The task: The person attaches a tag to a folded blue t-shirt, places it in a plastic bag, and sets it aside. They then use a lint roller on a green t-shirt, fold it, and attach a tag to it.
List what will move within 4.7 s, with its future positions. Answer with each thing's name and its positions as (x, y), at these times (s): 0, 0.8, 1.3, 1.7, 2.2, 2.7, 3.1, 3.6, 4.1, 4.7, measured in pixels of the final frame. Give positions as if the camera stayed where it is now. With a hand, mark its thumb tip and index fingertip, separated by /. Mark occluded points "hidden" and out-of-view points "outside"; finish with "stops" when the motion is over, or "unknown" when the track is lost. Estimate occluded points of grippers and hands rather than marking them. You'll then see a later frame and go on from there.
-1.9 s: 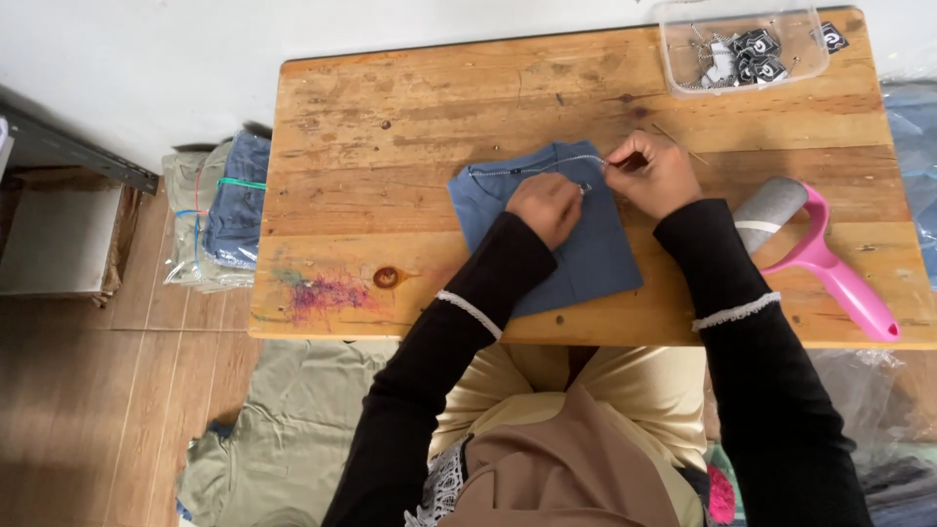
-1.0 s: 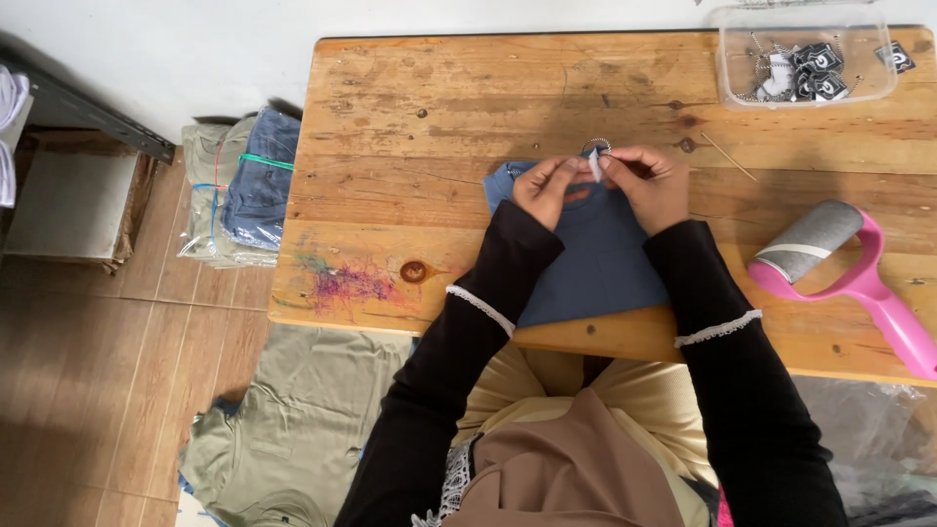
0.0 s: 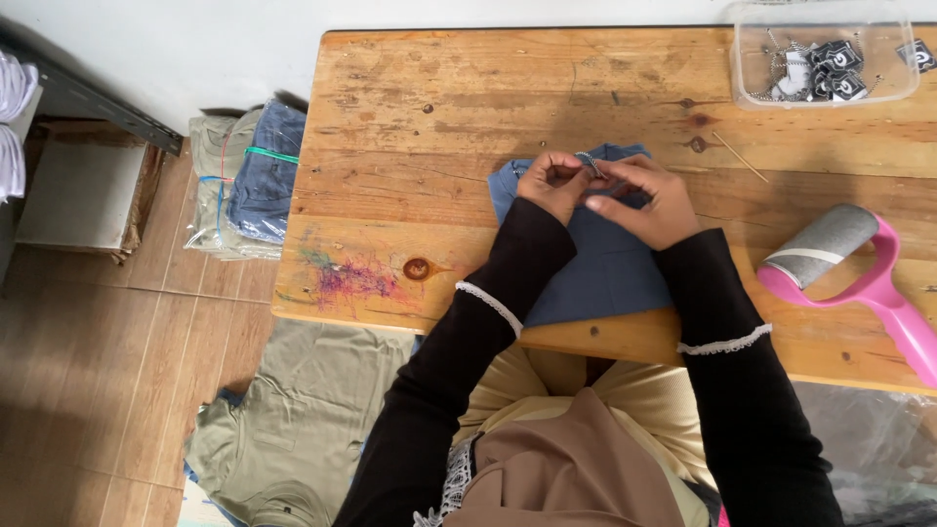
folded blue t-shirt: (589, 242) (585, 242) (574, 239) (577, 239) (570, 245) (578, 245) (573, 245) stops
black hang tag with string: (593, 170) (606, 212) (571, 184) (578, 189) (593, 208) (596, 184) (591, 184) (591, 182) (593, 183) (591, 172)
left hand: (598, 169)/(587, 167) (548, 178)/(550, 170) (518, 162)/(516, 148) (542, 164)/(516, 180) (545, 158)/(537, 156) (584, 152)/(584, 148) (575, 158)/(578, 157) (564, 164)/(561, 157) (576, 165)/(570, 161) (559, 151)/(562, 153)
right hand: (589, 203)/(597, 163) (597, 216)/(608, 196) (547, 191)/(560, 182) (561, 191)/(565, 187) (581, 187)/(579, 171) (586, 157)/(584, 148) (577, 162)/(574, 155) (583, 163)/(576, 158) (579, 159)/(574, 152) (580, 159)/(583, 146)

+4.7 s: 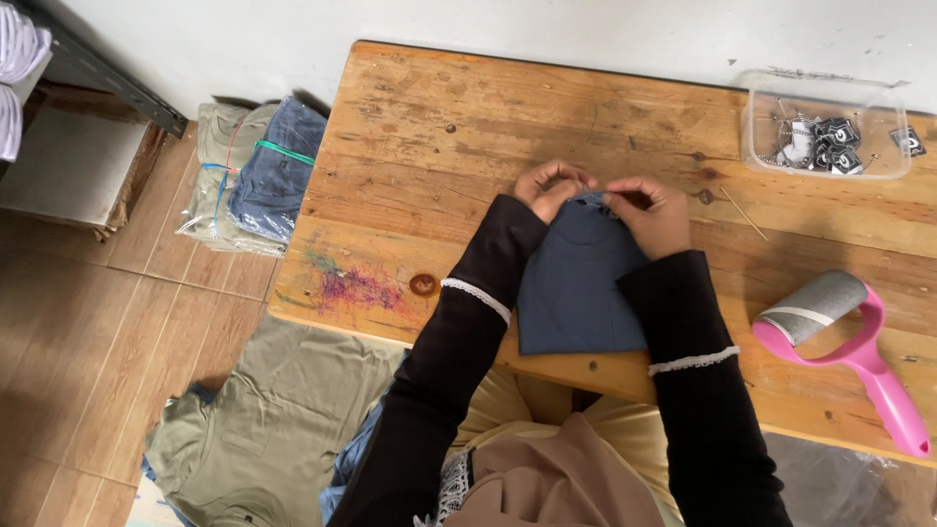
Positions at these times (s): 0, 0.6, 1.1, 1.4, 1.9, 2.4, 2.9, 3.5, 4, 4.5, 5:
black hang tag with string: (611, 211) (606, 220) (601, 220) (602, 219) (601, 218) (598, 217) (598, 217) (595, 202) (594, 210) (594, 217) (583, 223)
left hand: (583, 187)/(585, 189) (598, 197)/(600, 185) (602, 211)/(603, 192) (593, 207)/(592, 199) (600, 201)/(592, 196) (596, 202)/(595, 194) (596, 203)/(593, 191) (591, 202)/(591, 182) (586, 195)/(587, 179) (579, 190)/(580, 183) (584, 275)/(573, 211)
right hand: (600, 196)/(605, 184) (595, 203)/(602, 195) (602, 203)/(607, 193) (600, 203)/(607, 193) (600, 199)/(604, 193) (601, 202)/(603, 191) (598, 204)/(610, 183) (587, 209)/(607, 177) (599, 207)/(611, 191) (594, 226)/(588, 211) (597, 216)/(600, 193)

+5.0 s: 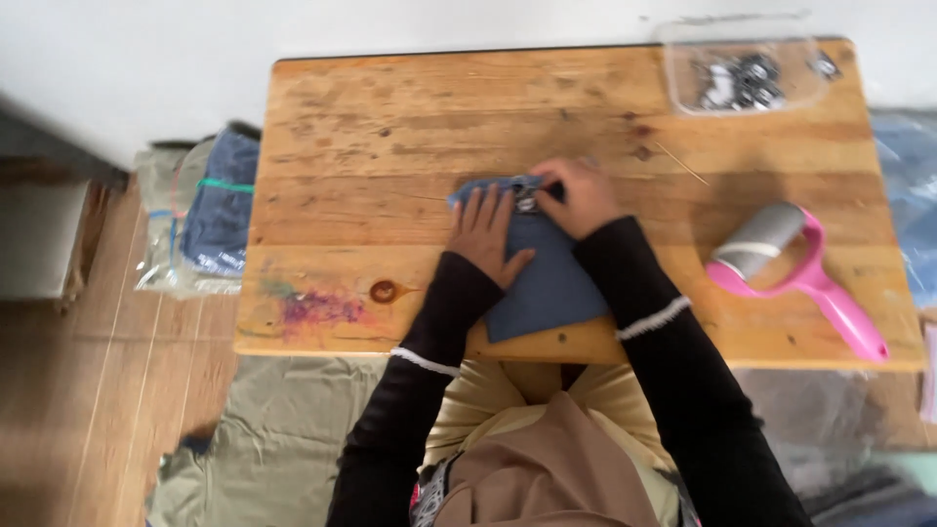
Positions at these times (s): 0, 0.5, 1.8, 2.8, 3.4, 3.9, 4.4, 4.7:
folded blue t-shirt: (533, 261) (533, 241) (567, 244) stops
clear plastic bag: hidden hidden (817, 415) hidden (448, 208) (549, 145) (445, 232) (392, 246)
left hand: (532, 254)/(509, 193) (552, 321)/(521, 240) (743, 428)/(771, 410) (734, 451)/(745, 416) (459, 462)/(479, 444) (416, 314)/(399, 281) (453, 290)/(427, 245) (423, 307)/(395, 261)
right hand: (537, 195)/(534, 171) (544, 274)/(553, 225) (731, 387)/(771, 388) unknown

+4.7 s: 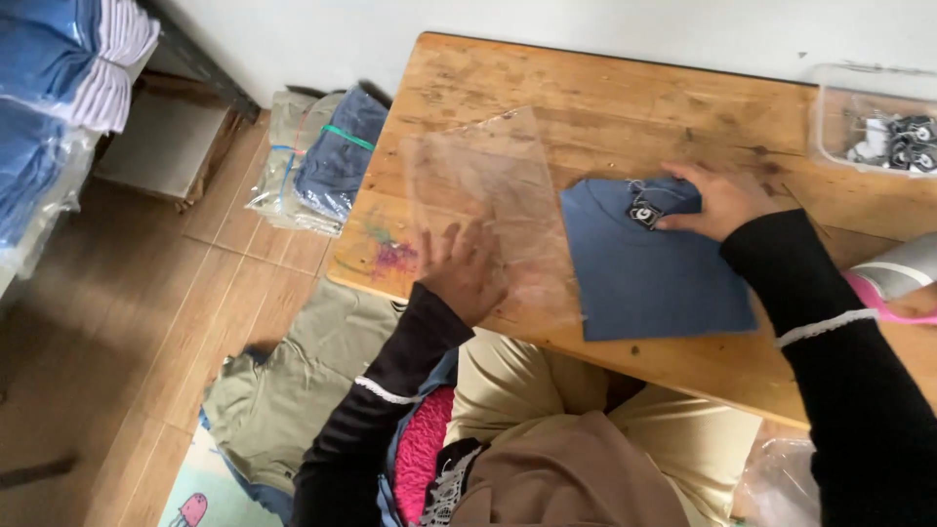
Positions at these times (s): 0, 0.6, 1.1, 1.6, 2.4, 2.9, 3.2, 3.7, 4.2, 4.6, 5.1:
folded blue t-shirt: (656, 261) (654, 47) (542, 237) (543, 236) (741, 224) (791, 296) (672, 243) (704, 267) (664, 361) (663, 378) (727, 350)
black hang tag with string: (644, 214) (657, 63) hidden hidden (660, 308) (707, 395) (688, 377) (662, 351) (683, 482) (717, 491) (696, 462)
clear plastic bag: (490, 220) (547, 226) (532, 205) (532, 205) (540, 227) (537, 222) (534, 219) (559, 227) (573, 213) (626, 225) (727, 259)
left hand: (506, 283)/(492, 233) (572, 306)/(563, 254) (500, 245)/(465, 201) (500, 256)/(494, 209) (549, 334)/(541, 300) (544, 310)/(543, 305) (551, 305)/(544, 305) (535, 288)/(558, 275) (564, 290)/(570, 289) (589, 290)/(614, 272) (734, 358)/(789, 351)
right hand: (660, 225)/(662, 166) (684, 68)/(702, 38) (581, 245)/(608, 216) (588, 228)/(605, 211) (759, 253)/(778, 218) (813, 353)/(788, 328) (619, 309)/(648, 267) (684, 343)/(699, 288) (709, 433)/(679, 407) (713, 439)/(676, 408) (741, 402)/(731, 383)

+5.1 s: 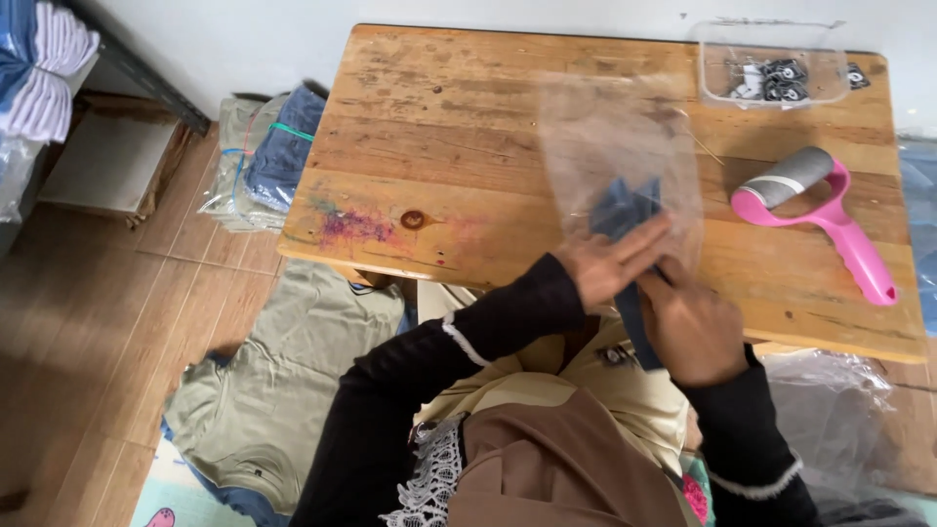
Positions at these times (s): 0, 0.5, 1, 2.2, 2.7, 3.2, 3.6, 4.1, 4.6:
folded blue t-shirt: (631, 252) (579, 216) (577, 225) (591, 219) (595, 233) (600, 229) (612, 225) (625, 223) (619, 211)
black hang tag with string: (616, 354) (591, 313) (589, 309) hidden (606, 316) (616, 313) (625, 311) (645, 308) (635, 304)
clear plastic bag: (618, 168) (572, 153) (572, 158) (564, 154) (561, 151) (565, 152) (585, 143) (585, 147) (595, 155)
left hand: (629, 247)/(667, 227) (576, 217)/(598, 201) (565, 232)/(606, 216) (566, 243)/(605, 210) (564, 239)/(603, 200) (603, 226)/(635, 205) (603, 221)/(631, 196) (621, 228)/(650, 203) (630, 235)/(658, 213)
right hand: (643, 289)/(635, 276) (578, 278)/(573, 225) (631, 253)/(617, 229) (579, 282)/(577, 270) (600, 273)/(614, 265) (602, 272)/(591, 264) (638, 238)/(628, 228) (658, 247)/(653, 232) (604, 224)/(587, 204)

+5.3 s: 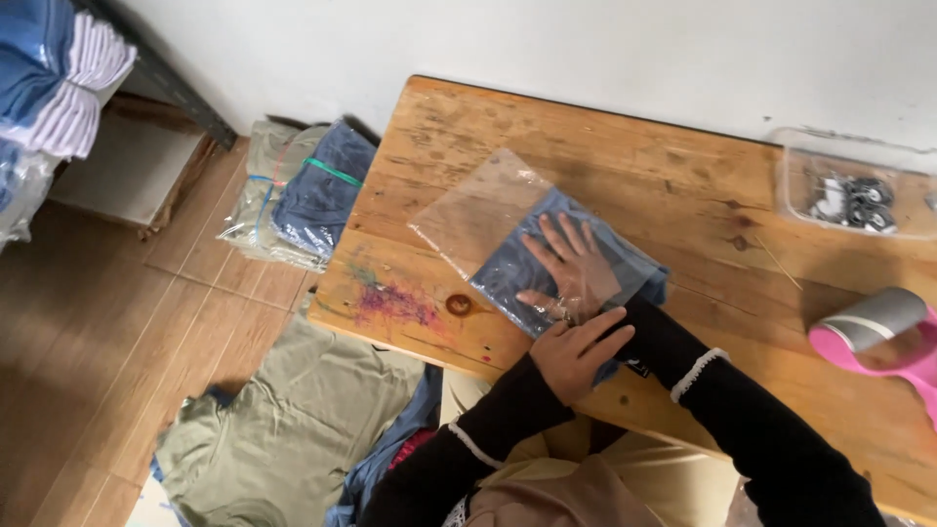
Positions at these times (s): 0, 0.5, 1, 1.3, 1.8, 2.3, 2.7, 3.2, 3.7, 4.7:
folded blue t-shirt: (568, 275) (535, 282) (465, 271) (453, 269) (439, 265) (498, 309) (629, 324) (615, 302) (586, 277) (573, 279)
black hang tag with string: (640, 367) hidden hidden hidden (520, 312) (566, 373) (624, 188) (707, 384) (671, 353) (666, 345)
clear plastic bag: (530, 246) (508, 274) (462, 272) (454, 269) (454, 270) (503, 305) (622, 303) (652, 326) (610, 300) (600, 299)
left hand: (601, 337)/(639, 326) (513, 329)/(483, 274) (475, 334)/(421, 272) (456, 339)/(405, 267) (504, 389)/(490, 355) (509, 412)/(510, 404) (469, 214)/(491, 206) (633, 337)/(646, 291) (638, 298)/(634, 247) (671, 369)/(653, 351)
right hand: (520, 304)/(523, 236) (496, 311)/(487, 251) (464, 312)/(455, 261) (479, 332)/(459, 274) (556, 268)/(557, 230) (618, 290)/(597, 273) (795, 119)/(762, 111) (832, 342)/(840, 295) (706, 361)/(706, 346) (687, 345)/(711, 315)

